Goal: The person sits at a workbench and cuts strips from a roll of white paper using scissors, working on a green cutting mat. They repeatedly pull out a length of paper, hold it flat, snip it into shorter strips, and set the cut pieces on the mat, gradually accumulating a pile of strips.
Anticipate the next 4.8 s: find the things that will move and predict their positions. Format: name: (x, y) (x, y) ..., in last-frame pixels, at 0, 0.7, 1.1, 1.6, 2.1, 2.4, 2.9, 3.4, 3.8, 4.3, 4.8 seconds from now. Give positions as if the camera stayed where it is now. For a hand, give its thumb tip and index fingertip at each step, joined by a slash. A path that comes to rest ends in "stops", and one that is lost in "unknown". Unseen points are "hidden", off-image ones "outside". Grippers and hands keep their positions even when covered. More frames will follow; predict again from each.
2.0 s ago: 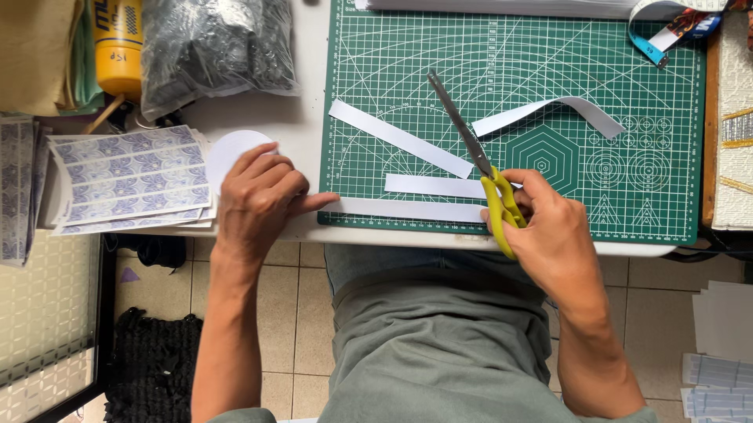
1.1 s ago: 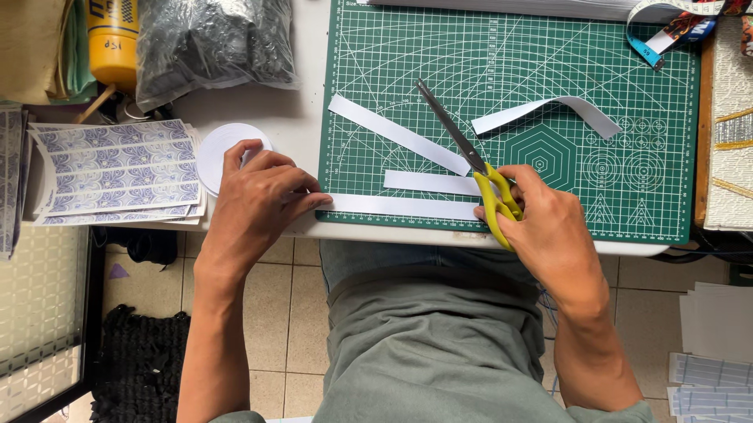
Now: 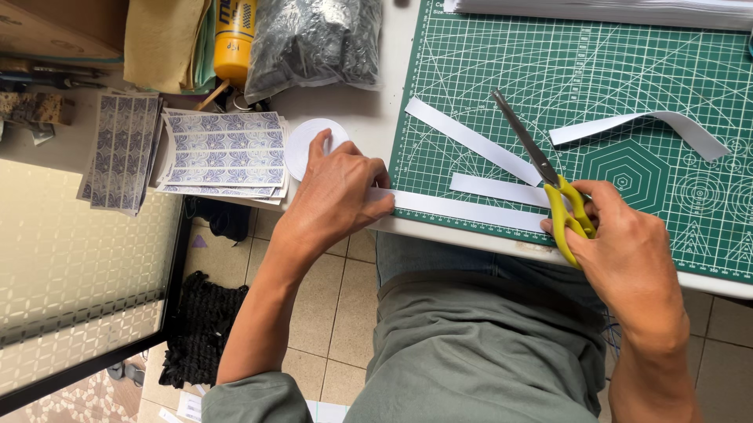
yellow-handled scissors: (548, 174) (572, 174) (483, 275) (460, 248) (453, 244) (459, 244) (467, 247) (553, 159) (565, 64) (707, 203) (692, 165)
white paper roll: (316, 149) (342, 142) stops
white paper strip: (518, 193) (518, 193) (518, 193) (518, 193) (518, 193) (518, 193) (518, 193) (524, 194) (526, 110) (535, 107) (535, 107)
curled white paper strip: (642, 116) (642, 116) (642, 116) (642, 116) (642, 116) (642, 116) (642, 116) (642, 116) (677, 112) (639, 94) (639, 94)
left hand: (388, 195)/(380, 190) (398, 188)/(393, 184) (418, 155)/(423, 154) (439, 172)/(443, 166) (438, 180)/(440, 174) (437, 180)/(439, 174) (426, 177)/(430, 173) (360, 143)/(357, 139) (356, 134)/(353, 128) (393, 222)/(389, 209) (393, 219)/(390, 204)
right hand: (541, 220)/(574, 189) (540, 221)/(579, 190) (490, 328)/(472, 278) (470, 286)/(461, 244) (461, 283)/(457, 245) (458, 279)/(459, 249) (465, 284)/(467, 259) (537, 203)/(578, 159) (541, 109)/(589, 76) (731, 239)/outside (730, 225)/(732, 184)

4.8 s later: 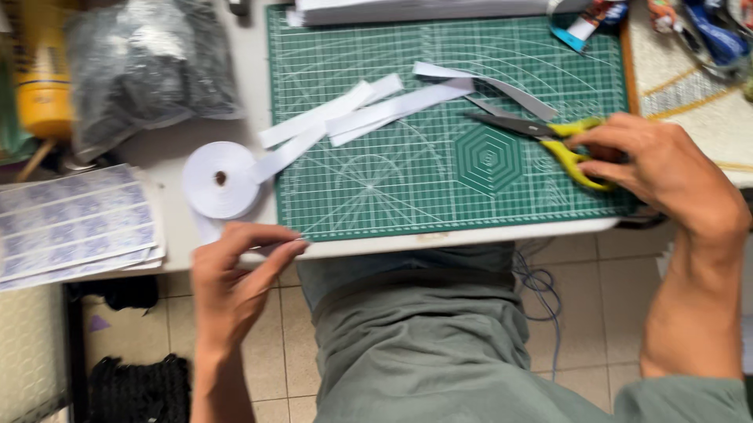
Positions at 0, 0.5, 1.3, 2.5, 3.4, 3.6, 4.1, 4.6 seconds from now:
yellow-handled scissors: (538, 130) (515, 137) stops
white paper roll: (220, 179) (220, 179) (220, 179) (157, 237) (156, 196) stops
stack of blue-patterned sheets: (73, 226) (73, 226) (73, 226) (73, 226) (73, 226) (73, 226) (32, 212) (33, 218)
left hand: (300, 243)/(294, 228) (340, 217)/(330, 174) (305, 228)/(303, 225) (285, 221)/(264, 220) (79, 201)/(106, 188) (59, 218)/(59, 209) (149, 224)/(115, 207) (300, 224)/(282, 204)
right hand: (582, 170)/(574, 137) (348, 217)/(344, 210) (404, 211)/(408, 217) (437, 205)/(441, 204) (456, 190)/(461, 188) (457, 184)/(462, 184) (443, 190)/(454, 189) (430, 208)/(431, 203)

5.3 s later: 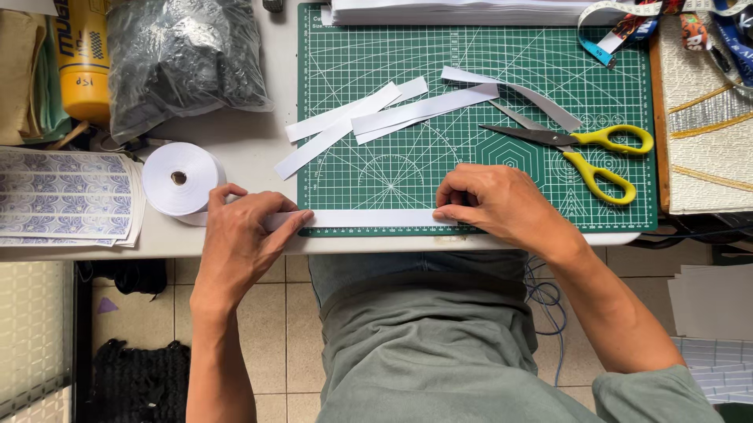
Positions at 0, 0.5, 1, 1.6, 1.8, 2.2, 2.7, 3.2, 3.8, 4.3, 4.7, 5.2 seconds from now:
yellow-handled scissors: (559, 140) (559, 140) (559, 140) (559, 140) (559, 140) (565, 141) (552, 213) (438, 260) (412, 243) (414, 243) (421, 244) (412, 168)
left hand: (310, 216)/(294, 217) (312, 216)/(299, 218) (315, 217)/(301, 216) (305, 221)/(295, 214) (291, 228)/(284, 222) (366, 184)/(361, 178) (368, 155)/(372, 152) (379, 170)/(383, 160) (390, 182)/(379, 155) (387, 182)/(379, 159) (382, 182)/(376, 155) (389, 226)/(365, 202)
right hand: (435, 214)/(447, 206) (441, 215)/(450, 204) (443, 217)/(454, 206) (435, 215)/(447, 206) (465, 197)/(470, 189) (595, 182)/(606, 131) (562, 264)/(540, 222) (451, 307)/(427, 261) (416, 282)/(409, 245) (415, 278)/(413, 252) (421, 279)/(421, 260) (394, 217)/(396, 181)

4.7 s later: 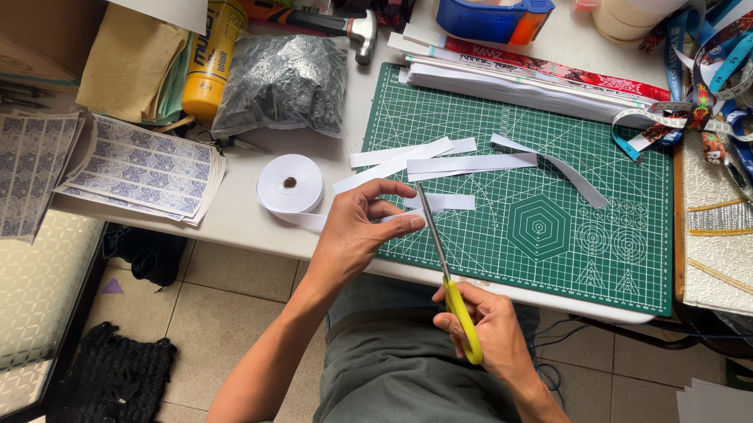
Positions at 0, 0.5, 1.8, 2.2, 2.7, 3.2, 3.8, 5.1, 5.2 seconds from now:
yellow-handled scissors: (448, 280) (453, 207) (471, 224) (469, 228) (471, 229) (473, 229) (450, 296) (413, 273) (413, 274)
left hand: (418, 219)/(415, 195) (418, 260)/(400, 234) (353, 238)/(349, 235) (353, 236)/(351, 231) (350, 241)/(351, 230) (351, 237)/(353, 227) (386, 205)/(377, 198) (380, 207)/(351, 219) (380, 207)/(353, 218)
right hand: (432, 321)/(433, 303) (421, 254)/(428, 222) (473, 260)/(483, 237) (483, 263)/(488, 229) (482, 263)/(492, 234) (481, 261)/(493, 233) (459, 347)/(434, 324) (397, 312)/(404, 298) (397, 314)/(404, 302)

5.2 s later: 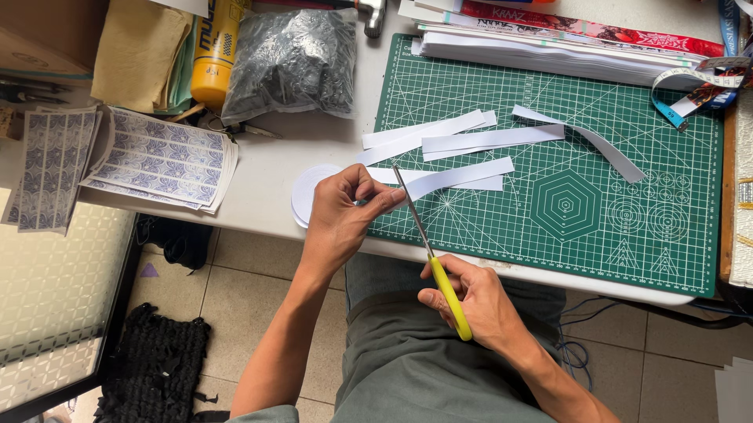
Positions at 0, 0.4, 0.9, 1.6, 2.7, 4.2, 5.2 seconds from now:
yellow-handled scissors: (432, 256) (436, 260) (429, 185) (435, 204) (542, 205) (492, 201) (496, 201)
white paper roll: (313, 195) (313, 195) (313, 195) (337, 200) (275, 188) (274, 186) (281, 187)
left hand: (396, 189)/(368, 200) (395, 189)/(365, 201) (401, 213)/(363, 219) (358, 208)/(360, 170) (368, 236)/(360, 206) (348, 219)/(343, 216) (362, 227)/(350, 215)
right hand: (416, 296)/(423, 283) (425, 296)/(430, 287) (411, 237)/(428, 200) (423, 252)/(433, 219) (512, 250)/(525, 220) (497, 245)/(519, 203) (497, 243)/(520, 202)

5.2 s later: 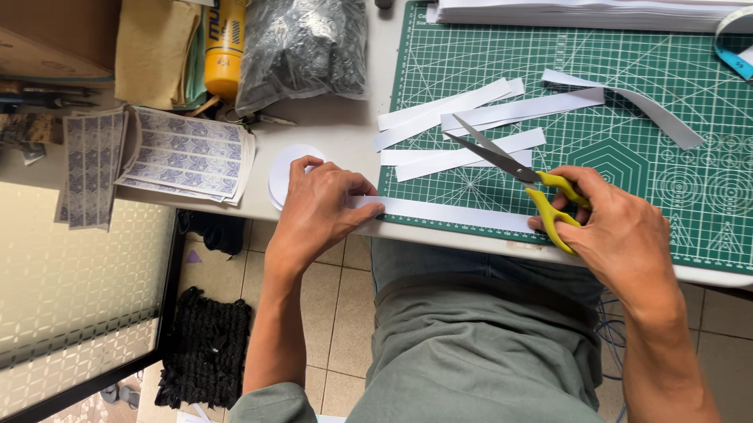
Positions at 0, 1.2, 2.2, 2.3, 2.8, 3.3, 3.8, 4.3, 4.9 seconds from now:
yellow-handled scissors: (527, 176) (525, 173) (450, 229) (450, 229) (449, 231) (452, 234) (451, 236) (448, 234) (444, 178)
left hand: (384, 211)/(372, 199) (388, 199)/(378, 194) (412, 179)/(411, 174) (413, 180)/(412, 176) (412, 182)/(411, 177) (409, 183)/(409, 181) (410, 189)/(409, 187) (407, 190)/(407, 190) (411, 226)/(413, 192)
right hand: (529, 222)/(554, 176) (528, 213)/(554, 171) (442, 271)/(439, 251) (443, 271)/(440, 250) (438, 271)/(441, 251) (443, 274)/(445, 259) (442, 281)/(445, 261) (440, 276)/(448, 265) (419, 222)/(430, 184)

